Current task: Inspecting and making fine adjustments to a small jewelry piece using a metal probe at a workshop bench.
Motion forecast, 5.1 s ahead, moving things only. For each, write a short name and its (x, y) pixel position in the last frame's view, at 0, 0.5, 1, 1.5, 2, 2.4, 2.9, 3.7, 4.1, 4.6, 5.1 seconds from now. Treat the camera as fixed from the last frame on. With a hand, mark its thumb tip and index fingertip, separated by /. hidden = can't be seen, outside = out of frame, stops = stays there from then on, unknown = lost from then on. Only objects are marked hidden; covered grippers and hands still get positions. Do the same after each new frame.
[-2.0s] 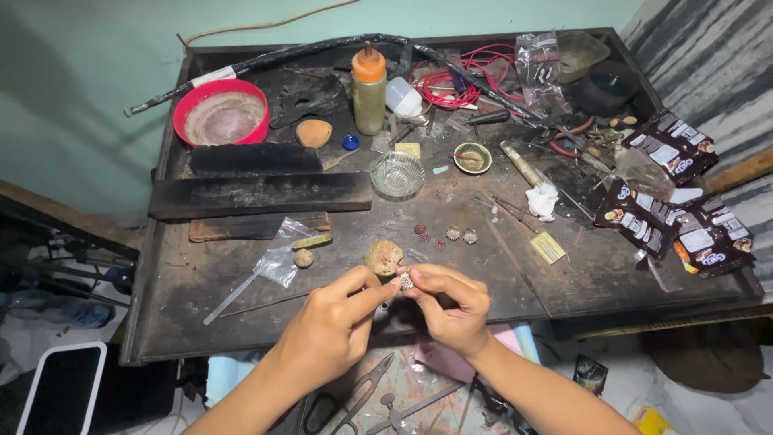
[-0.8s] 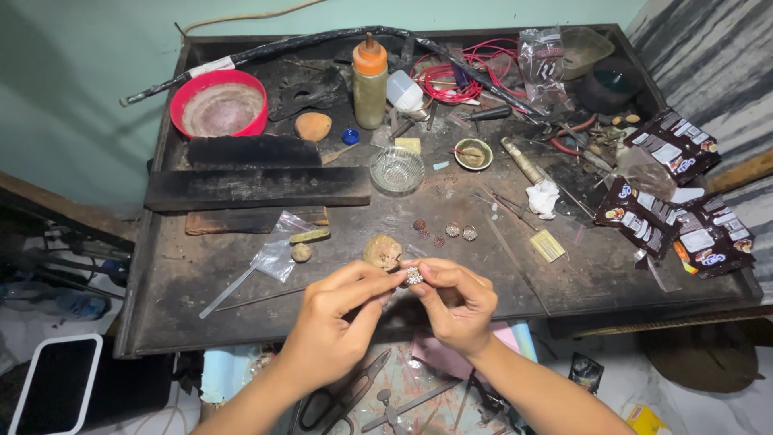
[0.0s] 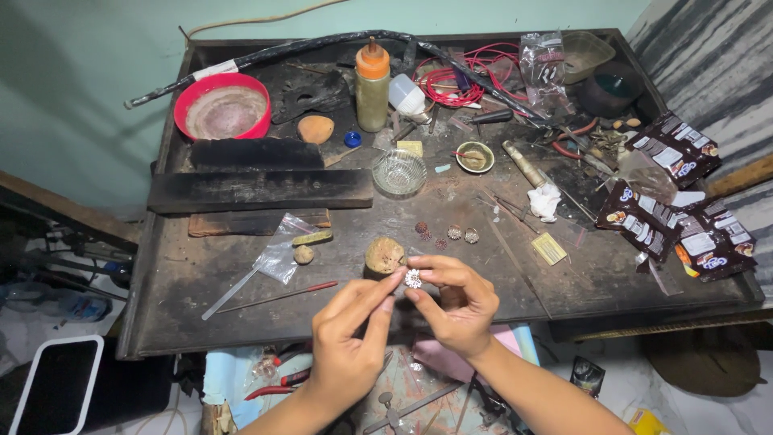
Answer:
left hand: (388, 299)/(400, 273) (386, 303)/(399, 279) (379, 303)/(399, 284) (372, 306)/(396, 284) (374, 309)/(401, 285) (373, 309)/(403, 288) (391, 304)/(405, 284) (390, 302)/(403, 287) (394, 305)/(406, 290) (390, 306)/(403, 286) (375, 300)/(400, 282)
right hand: (411, 291)/(423, 279) (408, 291)/(420, 273) (407, 286)/(420, 283) (406, 285)/(418, 286) (409, 285)/(421, 290) (411, 291)/(419, 290) (409, 290)/(424, 296) (408, 290)/(422, 296) (408, 290)/(421, 299) (412, 295)/(420, 286) (407, 293)/(414, 280)

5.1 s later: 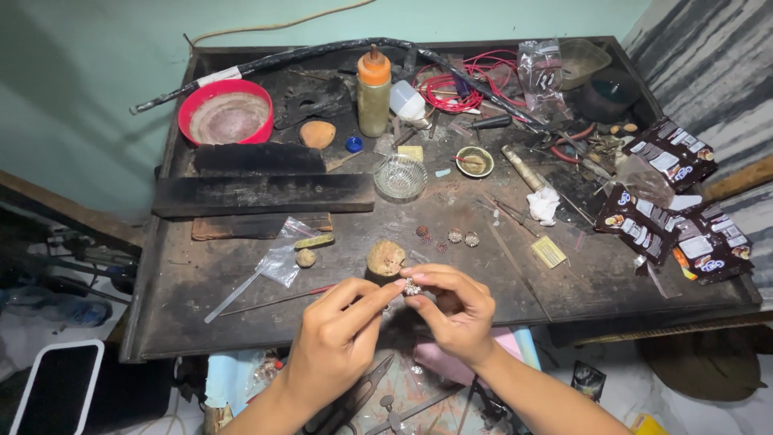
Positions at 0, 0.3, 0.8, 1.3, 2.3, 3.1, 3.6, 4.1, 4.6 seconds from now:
left hand: (377, 302)/(402, 284) (383, 303)/(406, 286) (368, 311)/(405, 291) (376, 306)/(412, 288) (385, 301)/(416, 283) (390, 300)/(401, 273) stops
right hand: (409, 296)/(415, 282) (411, 297)/(418, 280) (419, 289)/(418, 290) (425, 288)/(423, 291) (419, 294)/(428, 288) (410, 290)/(421, 273) stops

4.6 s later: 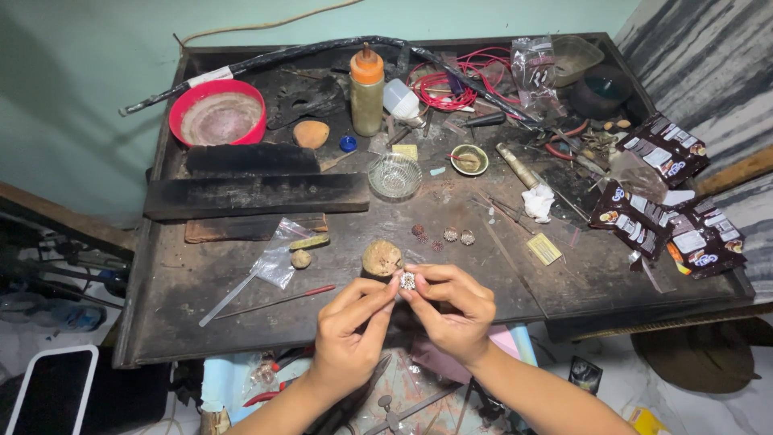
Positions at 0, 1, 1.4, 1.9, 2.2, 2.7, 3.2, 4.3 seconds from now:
left hand: (390, 302)/(400, 282) (383, 303)/(401, 288) (378, 301)/(400, 285) (286, 278)/(298, 264) (284, 284)/(299, 265) (280, 292)/(295, 269) (322, 335)/(335, 316) (328, 333)/(336, 319)
right hand: (406, 287)/(415, 294) (407, 287)/(417, 296) (402, 283)/(411, 293) (400, 278)/(411, 277) (399, 278)/(412, 275) (402, 281)/(414, 273) stops

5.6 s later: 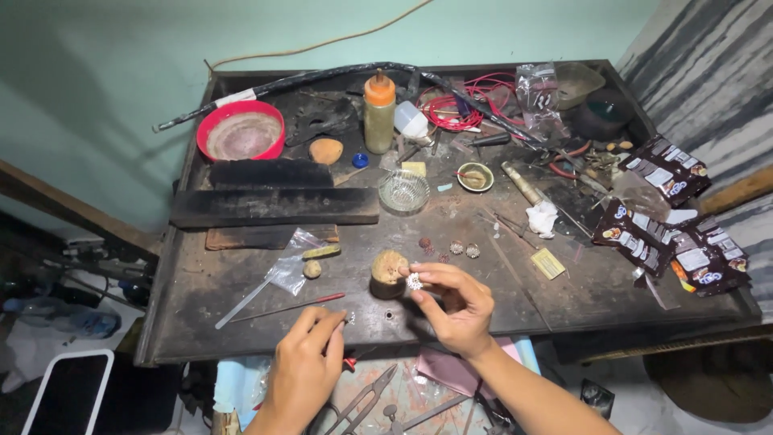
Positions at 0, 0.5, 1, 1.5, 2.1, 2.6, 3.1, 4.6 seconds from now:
left hand: (337, 330)/(346, 315) (380, 307)/(402, 287) (382, 310)/(403, 288) (382, 311)/(403, 288) (380, 310)/(400, 290) (380, 310)/(400, 289) (380, 311)/(399, 292) (375, 293)/(393, 275)

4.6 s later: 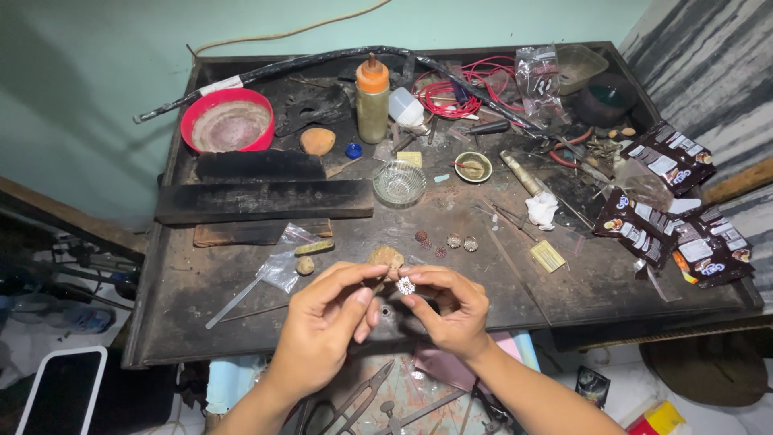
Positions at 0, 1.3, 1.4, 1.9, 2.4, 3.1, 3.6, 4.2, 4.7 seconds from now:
small silver jewelry piece: (406, 286) (397, 294) (396, 294) (394, 298) (396, 297) (402, 293) (407, 292) stops
red-handled metal probe: hidden (343, 329) (346, 329) (346, 316) (339, 321) (364, 330) hidden hidden hidden
left hand: (368, 293)/(387, 273) (372, 306)/(383, 304) (372, 307)/(385, 305) (376, 307)/(385, 302) (376, 309)/(384, 302) (351, 323)/(371, 293) (384, 316)/(395, 288) (390, 317)/(401, 292) (391, 317)/(403, 296)
right hand: (405, 296)/(412, 282) (395, 303)/(401, 290) (395, 301)/(401, 292) (395, 304)/(400, 295) (396, 305)/(401, 294) (398, 305)/(407, 288) (405, 301)/(413, 284) (407, 301)/(414, 291) (409, 301)/(417, 293)

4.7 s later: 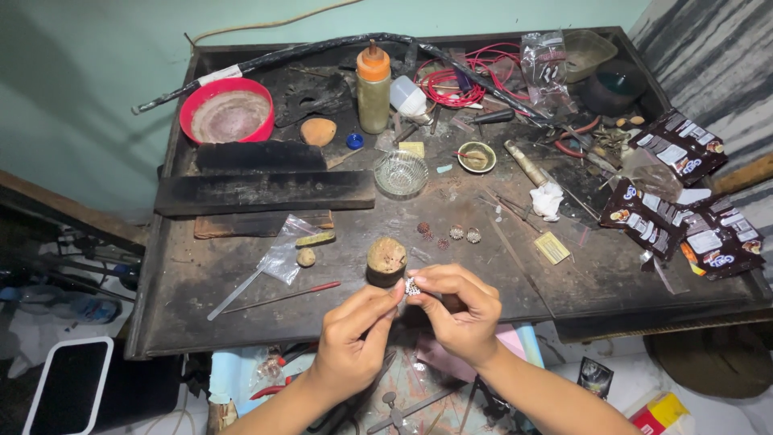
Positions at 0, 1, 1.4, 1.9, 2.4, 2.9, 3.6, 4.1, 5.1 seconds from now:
small silver jewelry piece: (412, 286) (408, 272) (407, 272) (407, 270) (409, 270) (409, 270) (407, 272) (407, 272) (404, 277)
left hand: (392, 309)/(404, 289) (282, 267)/(294, 256) (282, 276)/(304, 265) (305, 297)/(324, 280) (328, 322)/(340, 302) (327, 318)/(336, 303) stops
right hand: (410, 294)/(418, 285) (406, 278)/(414, 269) (407, 277)/(414, 266) (407, 278)/(416, 269) (407, 278)/(416, 267) (407, 279)/(416, 267) (401, 284)/(414, 268) (403, 281)/(414, 268) (401, 285)/(410, 274)

